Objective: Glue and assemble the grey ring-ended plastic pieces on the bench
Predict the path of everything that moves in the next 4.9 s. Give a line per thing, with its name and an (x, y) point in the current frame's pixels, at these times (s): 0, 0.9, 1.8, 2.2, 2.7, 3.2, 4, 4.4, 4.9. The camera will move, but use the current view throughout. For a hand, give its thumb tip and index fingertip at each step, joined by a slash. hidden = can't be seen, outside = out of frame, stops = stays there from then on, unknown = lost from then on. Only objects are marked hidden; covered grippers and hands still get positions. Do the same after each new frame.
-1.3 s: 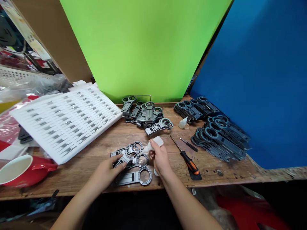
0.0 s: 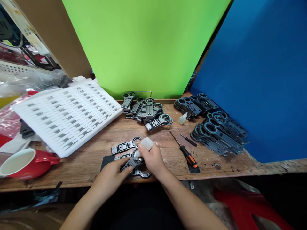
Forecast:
white translucent glue bottle: (145, 145) (153, 139) (157, 141) (156, 143) (164, 138) (167, 137) (152, 136) stops
grey ring-ended plastic piece: (131, 163) (135, 164) (132, 161) (131, 160) (120, 135) (129, 133) (120, 133) stops
left hand: (132, 167)/(133, 158) (134, 169)/(136, 159) (130, 167)/(131, 157) (129, 164)/(130, 155) (124, 140)/(120, 132) (130, 136)/(130, 130) (119, 136)/(121, 131) stops
right hand: (140, 145)/(139, 148) (147, 138)/(147, 143) (150, 140)/(149, 143) (148, 143)/(148, 146) (167, 135)/(164, 138) (169, 139)/(168, 137) (115, 136)/(113, 137) (95, 126)/(97, 127) (124, 120)/(122, 121)

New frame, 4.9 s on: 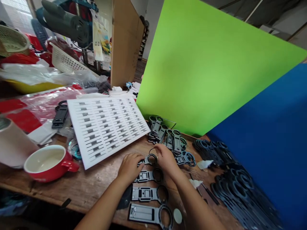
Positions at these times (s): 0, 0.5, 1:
clear round lens: (153, 153) (151, 158) (151, 159)
left hand: (145, 164)/(147, 158) (144, 163)/(148, 160) (146, 165)/(153, 162)
right hand: (157, 147)/(152, 146) (153, 153)/(150, 154) (160, 164)/(154, 162)

